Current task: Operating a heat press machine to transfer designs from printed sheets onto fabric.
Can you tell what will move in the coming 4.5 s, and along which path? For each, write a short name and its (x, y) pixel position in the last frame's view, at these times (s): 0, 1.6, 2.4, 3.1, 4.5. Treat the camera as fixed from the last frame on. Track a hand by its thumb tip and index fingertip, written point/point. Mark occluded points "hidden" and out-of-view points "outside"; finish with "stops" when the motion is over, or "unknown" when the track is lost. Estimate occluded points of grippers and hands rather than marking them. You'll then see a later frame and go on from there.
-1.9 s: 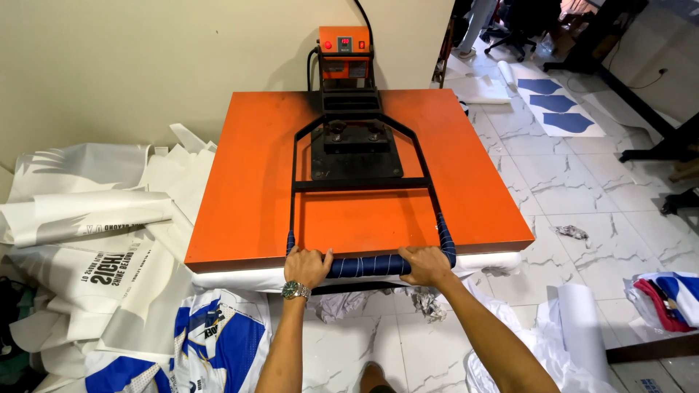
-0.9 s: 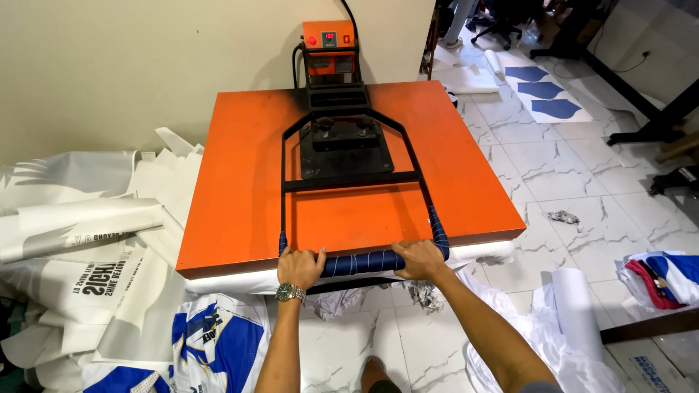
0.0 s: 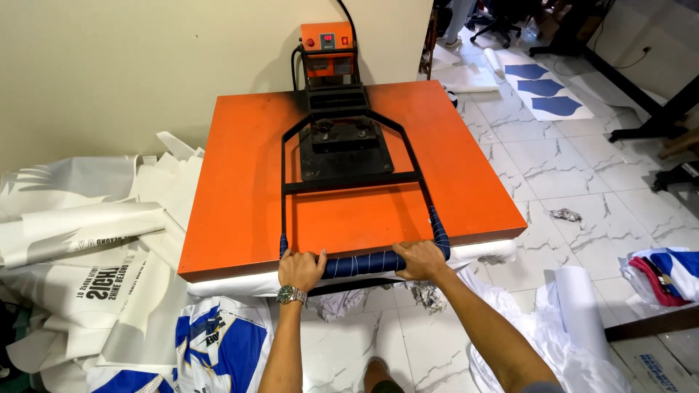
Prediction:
heat press handle with blue wrapped grip: (358, 264) (360, 263) (364, 261) (354, 244) hidden
white padded sliding press bed: (349, 282) (349, 282) (280, 288) (230, 292) (380, 314)
long white fabric with blue prints: (249, 284) (249, 284) (249, 284) (249, 284) (400, 380)
left hand: (326, 250)/(313, 267) (325, 252)/(312, 269) (314, 251)/(304, 262) (341, 305)/(328, 299) outside
right hand: (396, 274)/(392, 248) (394, 273)/(393, 250) (404, 259)/(406, 244) (409, 243)/(416, 228) outside

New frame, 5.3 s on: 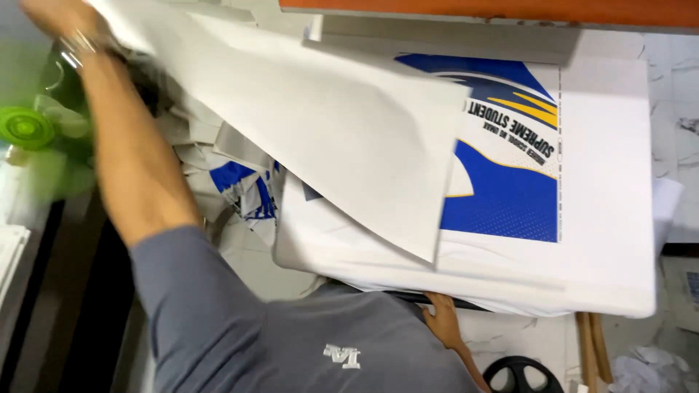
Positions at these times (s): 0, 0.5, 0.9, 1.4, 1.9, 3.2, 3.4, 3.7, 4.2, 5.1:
white padded sliding press bed: (470, 180) (424, 163) stops
Student Government transfer paper sheet: (328, 126) (274, 119) (225, 113) stops
long white fabric with blue prints: (502, 175) (502, 175) (502, 175) (397, 162) (342, 154) (272, 144) (285, 152) (289, 157) (274, 151) (297, 144)
right hand: (423, 305)/(421, 289) (409, 287)/(410, 287) unknown

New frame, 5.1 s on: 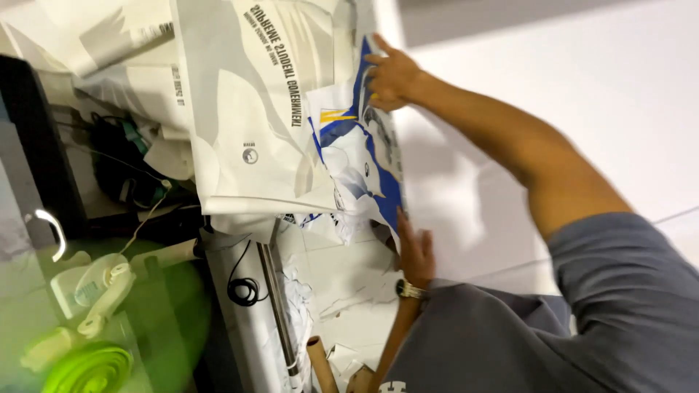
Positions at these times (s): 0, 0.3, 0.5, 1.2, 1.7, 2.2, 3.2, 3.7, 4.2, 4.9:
long white fabric with blue prints: (404, 153) (601, 152) (688, 142) (668, 126) outside (642, 128) (469, 37) stops
left hand: (428, 230)/(401, 211) (426, 231)/(404, 214) (430, 237)/(417, 225) outside outside (677, 255)/(667, 246) (415, 354)/(411, 346) outside outside outside
right hand: (367, 103)/(376, 94) (403, 150)/(395, 137) (595, 191)/(585, 180) outside outside outside (546, 348)/(543, 343) unknown

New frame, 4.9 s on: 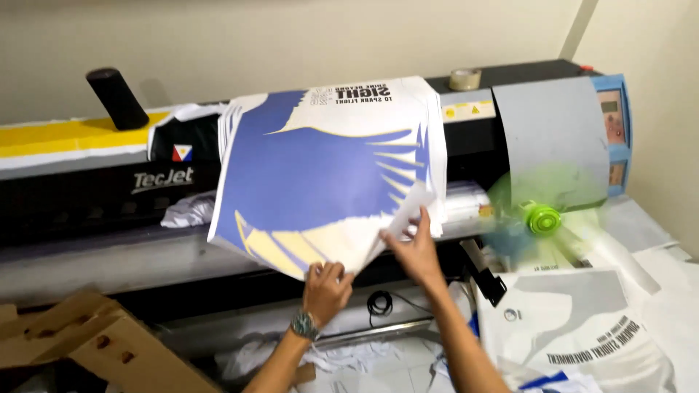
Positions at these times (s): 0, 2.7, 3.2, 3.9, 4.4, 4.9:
blue eagle transfer paper sheet: (322, 180) outside hidden outside outside outside
left hand: (348, 282)/(347, 279) outside outside outside outside outside

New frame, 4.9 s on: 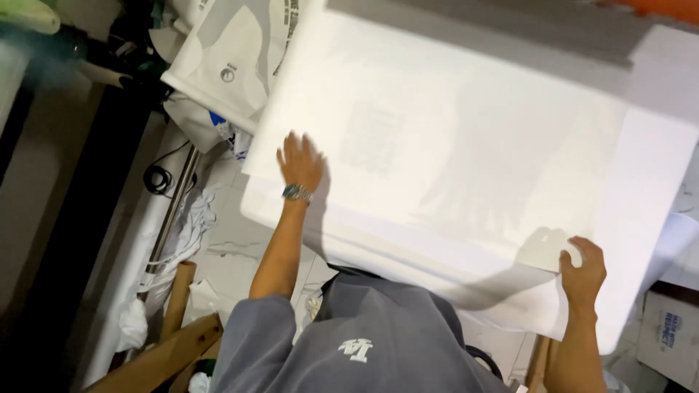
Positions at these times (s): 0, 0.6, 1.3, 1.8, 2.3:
blue eagle transfer paper sheet: (448, 136) (421, 125) (432, 125) (425, 142) (429, 139)
left hand: (319, 156)/(304, 136) (303, 132)/(278, 111) (302, 128)/(273, 110) (358, 166)/(352, 153) (310, 146)/(303, 131)
right hand: (567, 253)/(572, 240) (521, 251)/(532, 231) (520, 253)/(533, 235) (467, 226)/(475, 211) (491, 236)/(499, 225)

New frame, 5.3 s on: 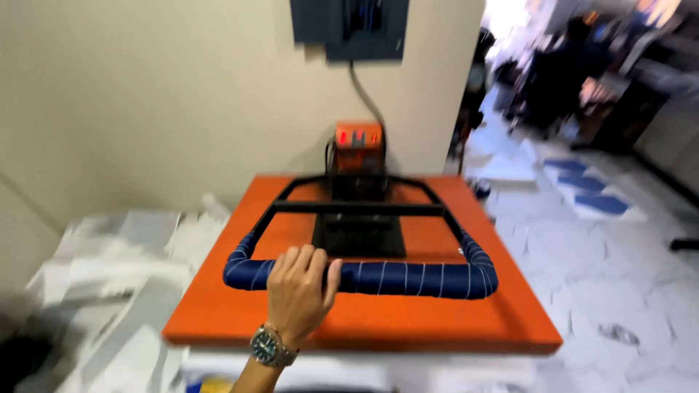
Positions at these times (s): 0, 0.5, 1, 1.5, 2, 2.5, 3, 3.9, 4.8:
heat press handle with blue wrapped grip: (360, 276) (342, 372) (347, 386) (347, 387) outside outside outside stops
left hand: (336, 260)/(321, 271) (345, 386)/(331, 362) outside/(334, 372) (332, 370)/(317, 368) (305, 373)/(287, 385) stops
right hand: (395, 382)/outside outside/(361, 378) outside/(383, 378) outside/(379, 378) outside/(397, 388) outside/(396, 386) outside/(394, 385) outside/(394, 384) outside/(396, 384)

